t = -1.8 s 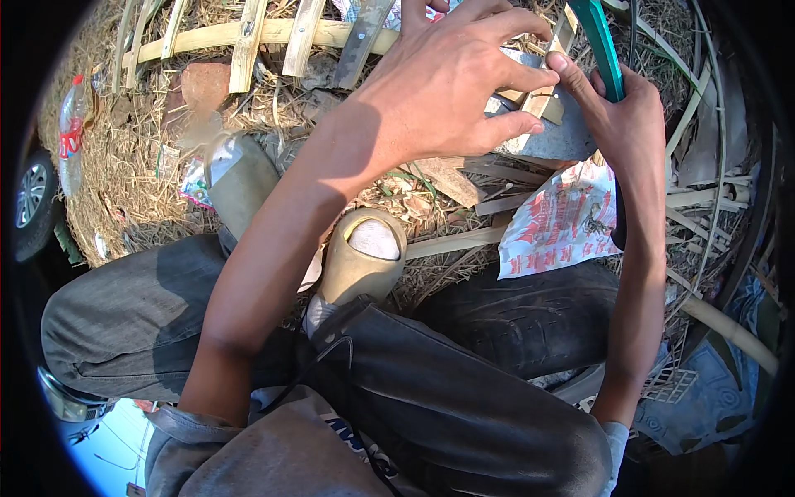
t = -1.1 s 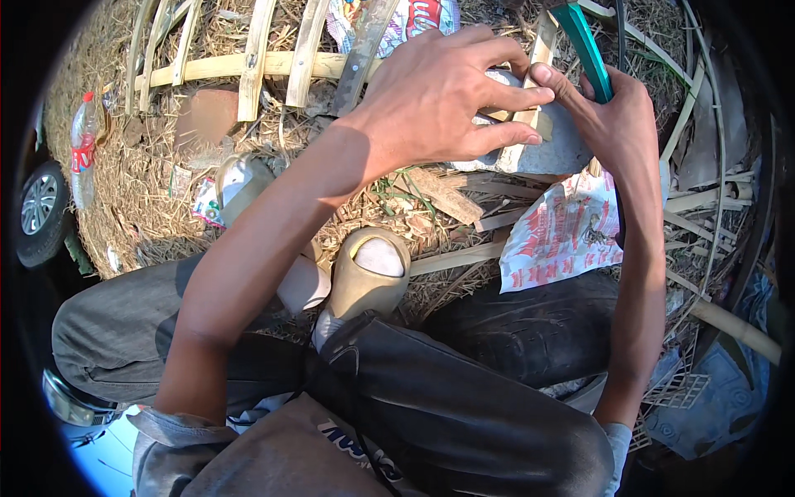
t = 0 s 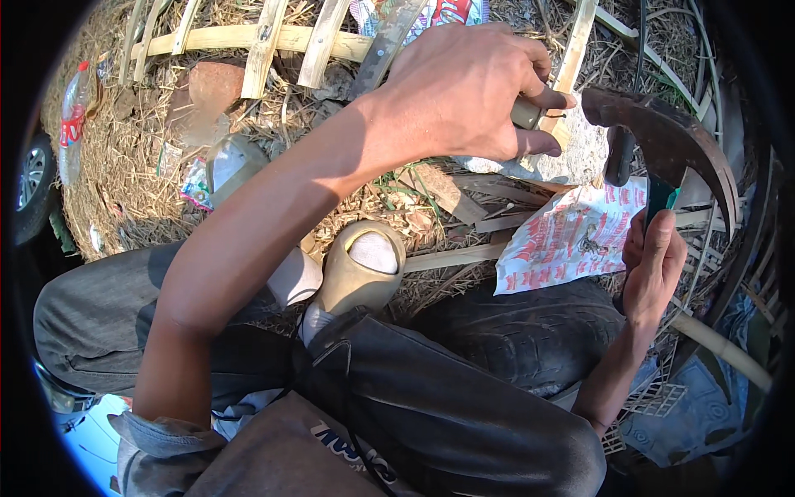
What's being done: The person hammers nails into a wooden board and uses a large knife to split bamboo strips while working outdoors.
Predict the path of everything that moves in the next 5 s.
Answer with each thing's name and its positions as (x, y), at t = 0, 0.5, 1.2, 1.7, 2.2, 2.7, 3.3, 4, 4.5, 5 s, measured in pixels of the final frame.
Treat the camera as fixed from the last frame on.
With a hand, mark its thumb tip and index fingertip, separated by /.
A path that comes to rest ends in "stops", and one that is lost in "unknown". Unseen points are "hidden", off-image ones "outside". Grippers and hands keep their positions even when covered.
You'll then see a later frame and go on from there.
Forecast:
claw hammer with green and black handle: (662, 184) (645, 191) (683, 216) (687, 217) (664, 207) (661, 192) (683, 194) (650, 153) (675, 149) (687, 142)
pale bamboo strip: (581, 27) (578, 41) (586, 36) (586, 44) (586, 46) (582, 53) (583, 56) (580, 31) (582, 41) (579, 38)
left hand: (545, 146)/(538, 102) (532, 141)/(540, 102) (511, 135)/(506, 107) (527, 133)/(527, 112) (536, 142)/(521, 119) (538, 146)/(532, 111) (550, 149)/(540, 110) (546, 138)/(533, 102) (547, 142)/(533, 108) (545, 134)/(534, 99)
right hand: (669, 208)/(634, 247) (655, 213)/(626, 252) (664, 249)/(628, 263) (679, 253)/(643, 262) (659, 242)/(634, 246) (671, 218)/(641, 246) (691, 212)/(647, 245) (658, 171)/(668, 216) (685, 166)/(666, 207) (697, 149)/(668, 201)

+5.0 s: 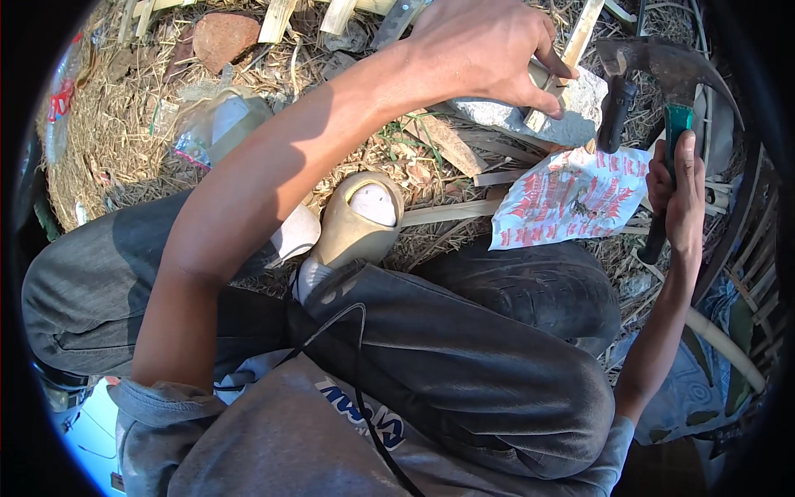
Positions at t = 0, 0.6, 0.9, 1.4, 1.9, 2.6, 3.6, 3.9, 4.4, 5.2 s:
claw hammer with green and black handle: (679, 121) (651, 136) (643, 138) (643, 136) (683, 124) (691, 199) (642, 171) (635, 191) (656, 200) (655, 189)
left hand: (550, 96)/(541, 66) (555, 115)/(547, 68) (580, 111)/(542, 61) (571, 117)/(537, 71) (564, 112)/(534, 71) (534, 99)/(567, 52) (540, 109)/(577, 68) (542, 114)/(576, 72) (539, 115)/(572, 69) (542, 114)/(572, 66)
right hand: (688, 126)/(659, 171) (661, 149)/(645, 185) (654, 146)/(647, 201) (655, 144)/(643, 196) (685, 132)/(660, 162) (699, 230)/(649, 225) (639, 194)/(608, 219) (638, 221)/(610, 223) (652, 231)/(611, 220) (650, 216)/(614, 222)

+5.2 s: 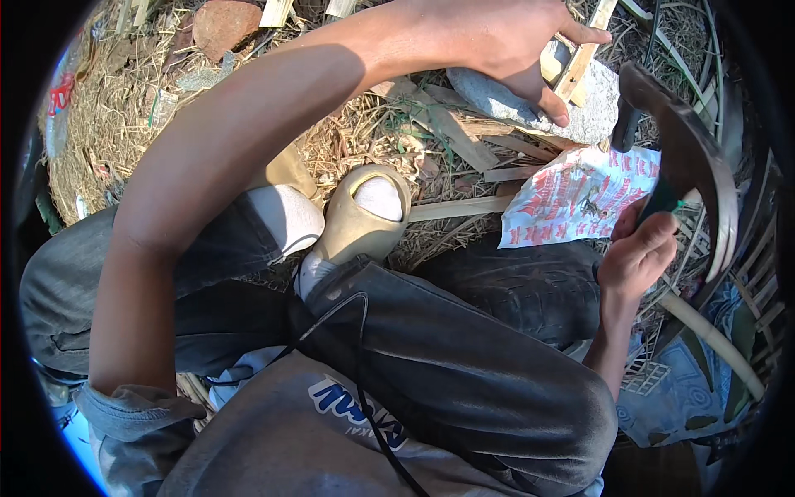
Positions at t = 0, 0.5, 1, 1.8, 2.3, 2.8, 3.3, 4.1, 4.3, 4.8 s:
claw hammer with green and black handle: (668, 189) (696, 193) (623, 189) (524, 115) (490, 69) (485, 27) (594, 123) (622, 113) (615, 111) (558, 79)
pale bamboo strip: (602, 15) (603, 32) outside outside outside outside (440, 30) (359, 11) stops
bamboo slat frame: (277, 10) outside hidden outside outside hidden hidden hidden hidden hidden
left hand: (557, 109)/(586, 61) (535, 109)/(518, 27) (429, 99)/(389, 28) (301, 161)/(297, 103) (276, 190)/(267, 137) (461, 12)/outside (366, 67)/(353, 43) outside unknown
right hand: (664, 216)/(625, 221) (704, 212)/(653, 228) (612, 167)/(606, 199) (543, 139)/(549, 115) (520, 92)/(524, 74) (516, 29)/(531, 41) (586, 114)/(601, 97) (605, 111)/(594, 108) (589, 104)/(572, 107) (524, 55)/(492, 40)

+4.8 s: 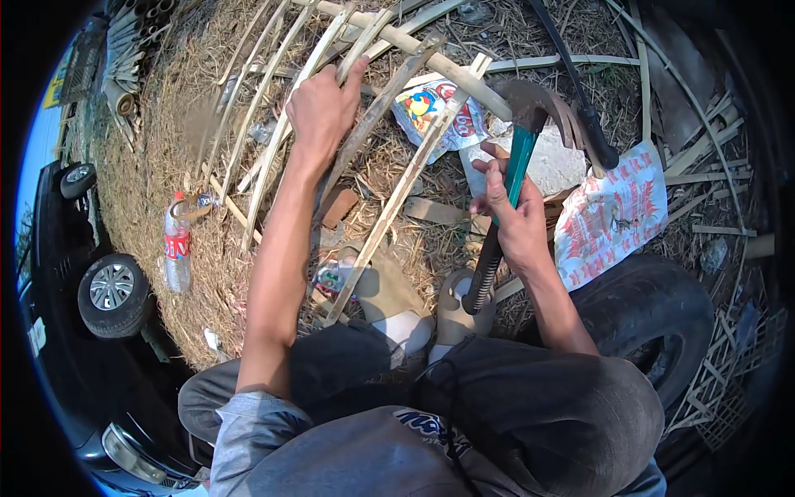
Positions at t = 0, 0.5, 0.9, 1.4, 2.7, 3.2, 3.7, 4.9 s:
claw hammer with green and black handle: (518, 168) (489, 160) (488, 149) (535, 213) (596, 185) (560, 157) (548, 158) (551, 151)
pale bamboo strip: (404, 186) (419, 167) (423, 166) (460, 194) (403, 228) stops
bamboo slat frame: (283, 109) (300, 112) (297, 105) (304, 78) (321, 162) stops
left hand: (366, 61)/(336, 87) (421, 89)/(404, 99) (403, 62)/(387, 77) (433, 42)/(418, 37) (506, 178)/(490, 170) (502, 181)/(495, 171) (510, 184)/(514, 169) (510, 173)/(514, 166)
right hand: (490, 171)/(478, 167) (467, 154)/(453, 148) (465, 138)/(445, 128) (519, 196)/(499, 179) (568, 185)/(564, 193) (530, 166)/(534, 170) (524, 169)/(526, 174) (529, 162)/(530, 169)

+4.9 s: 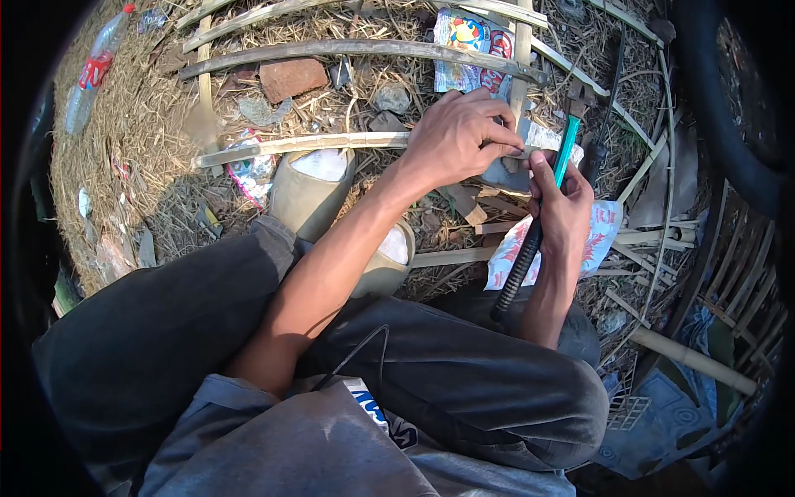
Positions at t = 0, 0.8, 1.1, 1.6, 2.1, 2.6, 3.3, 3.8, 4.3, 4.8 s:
claw hammer with green and black handle: (563, 159) (616, 190) (598, 190) (577, 201) (589, 206) (551, 204) (534, 214) (560, 208) (558, 188) (591, 204)
pale bamboo strip: (366, 139) (364, 141) (355, 144) (366, 141) (375, 138) (365, 140) (383, 141) (369, 138) stops
left hand: (508, 150)/(516, 146) (505, 153)/(518, 151) (500, 160)/(511, 153) (502, 153)/(513, 150) (503, 154)/(515, 151) (491, 148)/(502, 143) (486, 147)/(495, 138) (497, 147)/(504, 141) (499, 152)/(501, 147) (509, 152)/(511, 145)
right hand: (537, 153)/(529, 160) (636, 187)/(587, 206) (596, 203)/(580, 203) (577, 216)/(575, 212) (572, 221)/(570, 210) (547, 211)/(555, 217) (534, 212)/(540, 218) (550, 214)/(547, 202) (550, 198)/(548, 187) (568, 205)/(562, 190)

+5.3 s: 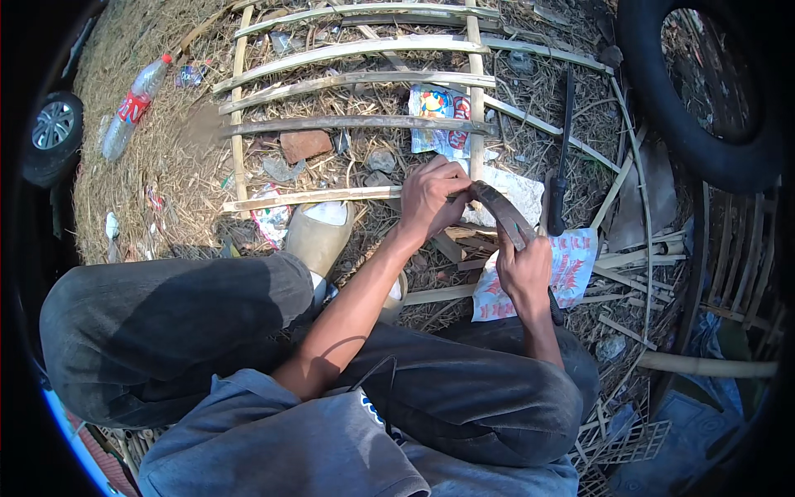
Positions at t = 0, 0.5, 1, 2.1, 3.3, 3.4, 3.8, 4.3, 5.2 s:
claw hammer with green and black handle: (512, 224) (542, 223) (538, 225) (518, 221) (514, 234) (511, 231) (518, 227) (545, 201) (514, 174)
left hand: (466, 193)/(469, 189) (474, 194)/(475, 191) (476, 193)/(476, 189) (475, 195)/(469, 187) (470, 195)/(476, 190) (470, 195)/(477, 190) (471, 195)/(477, 191) (478, 199)/(471, 191) (485, 200)/(458, 187)
right hand: (503, 230)/(505, 223) (521, 224)/(517, 212) (525, 230)/(520, 220) (507, 228)/(513, 223) (502, 232)/(513, 238) (502, 230)/(513, 237) (506, 231)/(512, 232) (541, 206)/(546, 202) (478, 145)/(496, 158)

